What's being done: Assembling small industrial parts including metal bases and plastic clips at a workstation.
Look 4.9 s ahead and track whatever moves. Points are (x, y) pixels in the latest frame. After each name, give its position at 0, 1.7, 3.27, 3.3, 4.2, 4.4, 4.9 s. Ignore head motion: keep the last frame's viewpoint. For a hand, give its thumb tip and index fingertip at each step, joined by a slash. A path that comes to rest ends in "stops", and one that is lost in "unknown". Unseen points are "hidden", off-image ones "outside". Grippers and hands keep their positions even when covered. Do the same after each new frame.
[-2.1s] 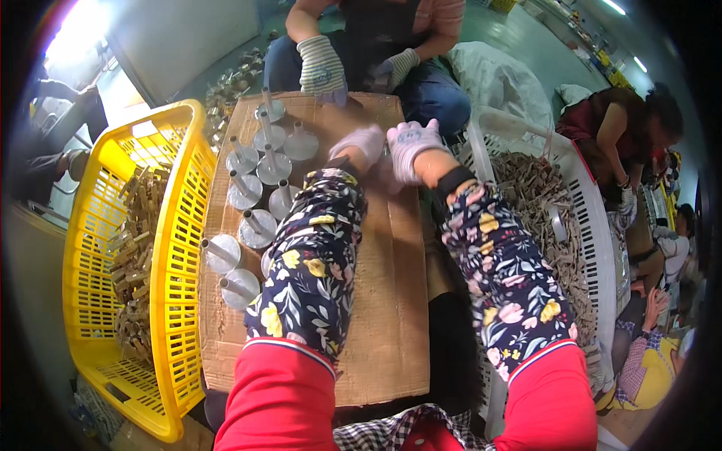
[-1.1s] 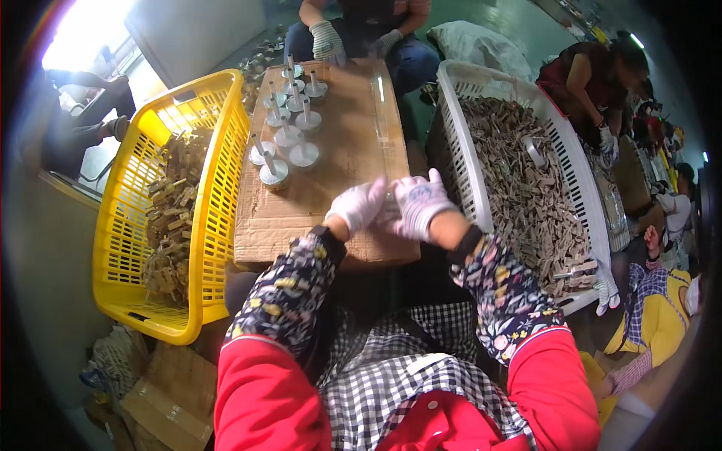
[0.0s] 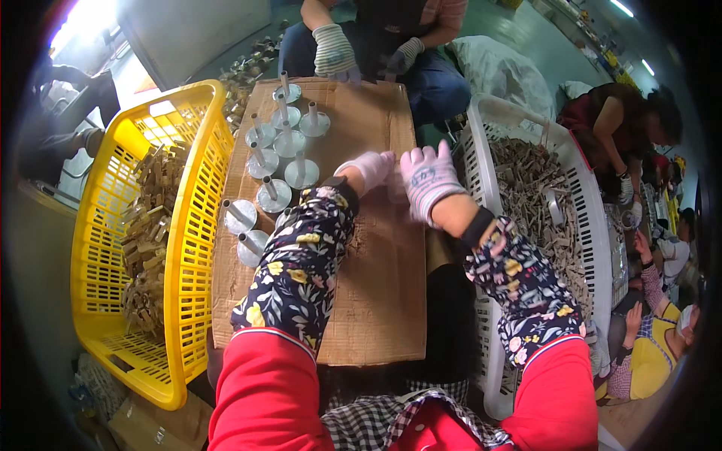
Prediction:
metal base ringed with beige clips: (396, 180) (409, 155) (397, 268) (397, 279) (367, 349) (350, 328) (308, 332)
left hand: (390, 148)/(387, 174) (408, 132)/(399, 144) (385, 253)/(380, 254) (384, 280)/(380, 272) (341, 388)/(337, 377) (330, 370)/(327, 356) (293, 381)/(298, 373)
right hand: (410, 203)/(415, 159) (417, 165)/(418, 142) (410, 293)/(407, 246) (410, 307)/(407, 260) (470, 369)/(400, 386) (394, 405)/(383, 397) (393, 388)/(389, 379)

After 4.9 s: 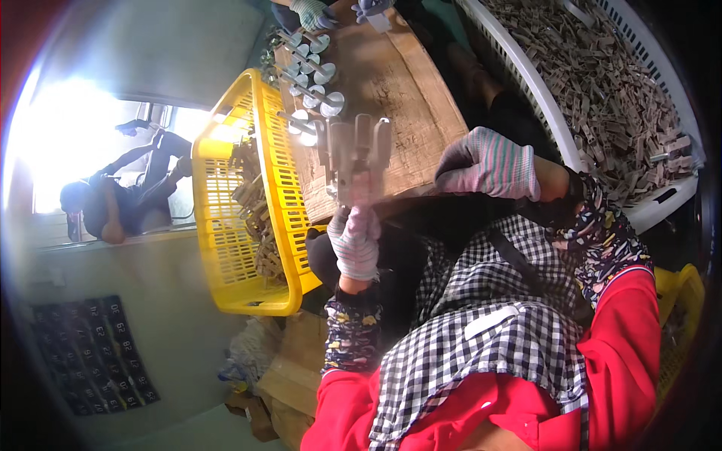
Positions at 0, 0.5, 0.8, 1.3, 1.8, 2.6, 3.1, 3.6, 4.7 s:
metal base ringed with beige clips: (357, 161) (366, 173) (351, 189) (388, 149) (375, 179) (394, 174) (397, 209) (393, 214) (246, 300)
left hand: (357, 210)/(367, 208) (365, 219)/(381, 234) (374, 242)/(391, 248) (385, 207)/(404, 206) (373, 210)/(366, 203) (423, 230)/(406, 191) (398, 233)/(380, 200) (384, 285)/(393, 223) (268, 254)/(294, 243)
right hand: (442, 186)/(442, 184) (424, 193)/(419, 157) (405, 152)/(410, 121) (400, 219)/(378, 174) (371, 251)/(364, 160) (399, 242)/(379, 167) (407, 302)/(367, 247) (391, 319)/(360, 241) (338, 256)/(329, 198)

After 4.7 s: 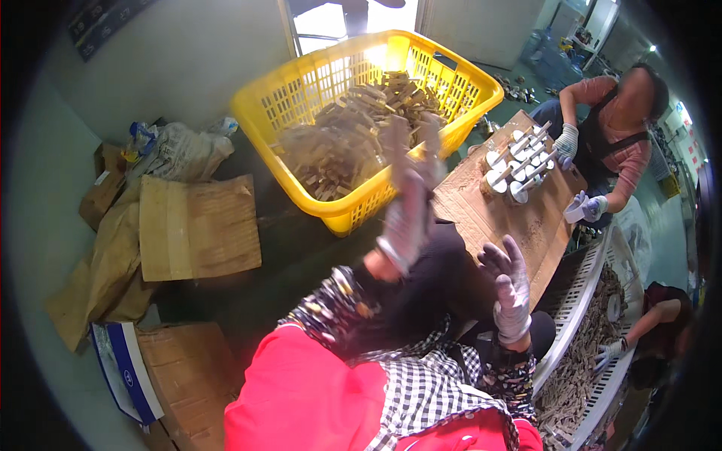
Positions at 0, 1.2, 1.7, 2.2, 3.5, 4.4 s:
strip of clear tape: hidden (578, 217) (575, 206) (577, 208) (551, 251) (559, 241)
left hand: (419, 182)/(431, 205) (572, 199)/(563, 219) (582, 195)/(567, 223) (569, 216)/(567, 226) (514, 295)/(506, 300) (513, 305)/(506, 314)
right hand: (503, 278)/(507, 237) (548, 347)/(559, 328) (551, 346)/(559, 328) (552, 343)/(560, 325) (601, 354)/(600, 347) (551, 325)/(555, 318)

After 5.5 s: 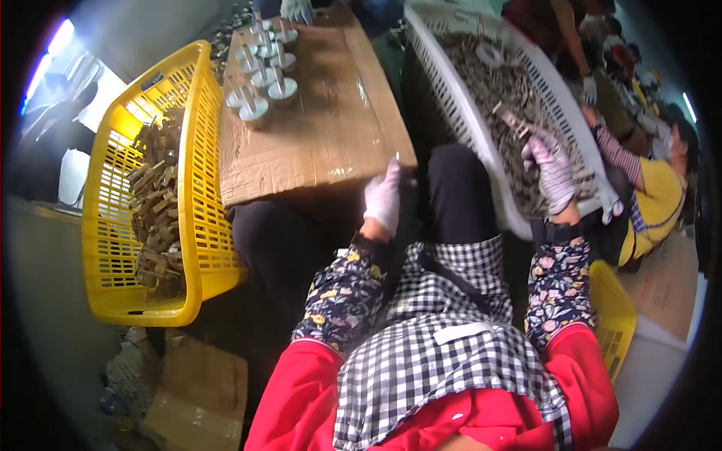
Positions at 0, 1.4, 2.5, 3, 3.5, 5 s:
beige plastic clip: (511, 120) (396, 146) (402, 153) (407, 149) stops
beige plastic clip: hidden hidden hidden hidden (490, 99) (404, 134)
left hand: (401, 162)/(412, 176) (408, 176)/(420, 192) (396, 182)/(405, 197) (395, 178)/(404, 194) (405, 180)/(415, 195) (390, 181)/(403, 197)
right hand: (534, 140)/(527, 128) (417, 142)/(416, 143) (410, 150)/(418, 146) (516, 185)/(523, 183) (502, 120)/(497, 112) (417, 128)/(426, 121)

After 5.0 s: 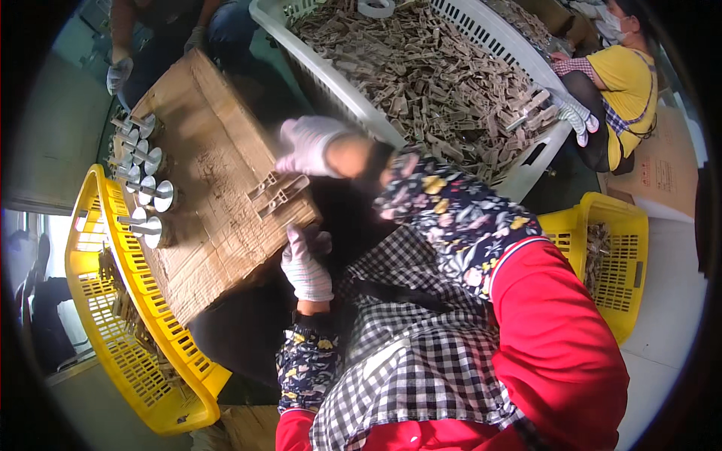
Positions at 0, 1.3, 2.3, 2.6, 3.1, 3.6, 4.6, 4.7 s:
beige plastic clip: hidden (298, 125) (267, 157) (252, 169) (258, 163) stops
beige plastic clip: hidden hidden hidden hidden hidden (441, 68) (250, 145) (251, 145)
left hand: (289, 227)/(315, 228) (299, 219)/(324, 219) (305, 219)/(328, 221) (288, 230)/(313, 230) (282, 232)/(307, 233) (300, 222)/(325, 223) stops
right hand: (286, 157)/(298, 136) (337, 110)/(327, 106) (278, 144)/(281, 137) (263, 153)/(278, 137) (453, 95)/(457, 82) (458, 76)/(457, 67) (264, 132)/(266, 129) (265, 132)/(267, 129)

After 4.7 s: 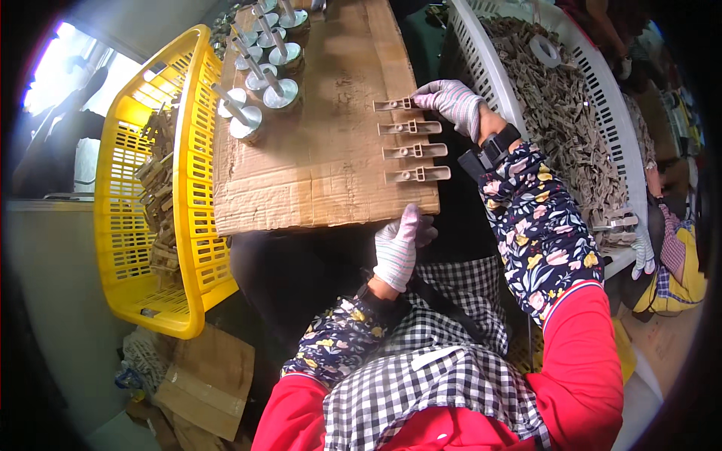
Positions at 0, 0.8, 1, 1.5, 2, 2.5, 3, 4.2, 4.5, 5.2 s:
beige plastic clip: hidden hidden hidden hidden (413, 79) (397, 86) stops
left hand: (413, 208)/(429, 221) (398, 207)/(411, 217) (398, 203)/(413, 212) (402, 206)/(415, 218) (414, 208)/(427, 218) (413, 211)/(427, 223) (412, 211)/(426, 225) (408, 202)/(421, 215) (404, 208)/(417, 220) (416, 216)/(428, 227)
right hand: (413, 101)/(413, 99) (406, 102)/(417, 91) (493, 63)/(491, 58) (526, 146)/(526, 139) (432, 77)/(428, 76) (409, 82)/(410, 80) (405, 83)/(403, 81) (533, 161)/(530, 151) (558, 138)/(561, 137) (406, 60)/(403, 60)

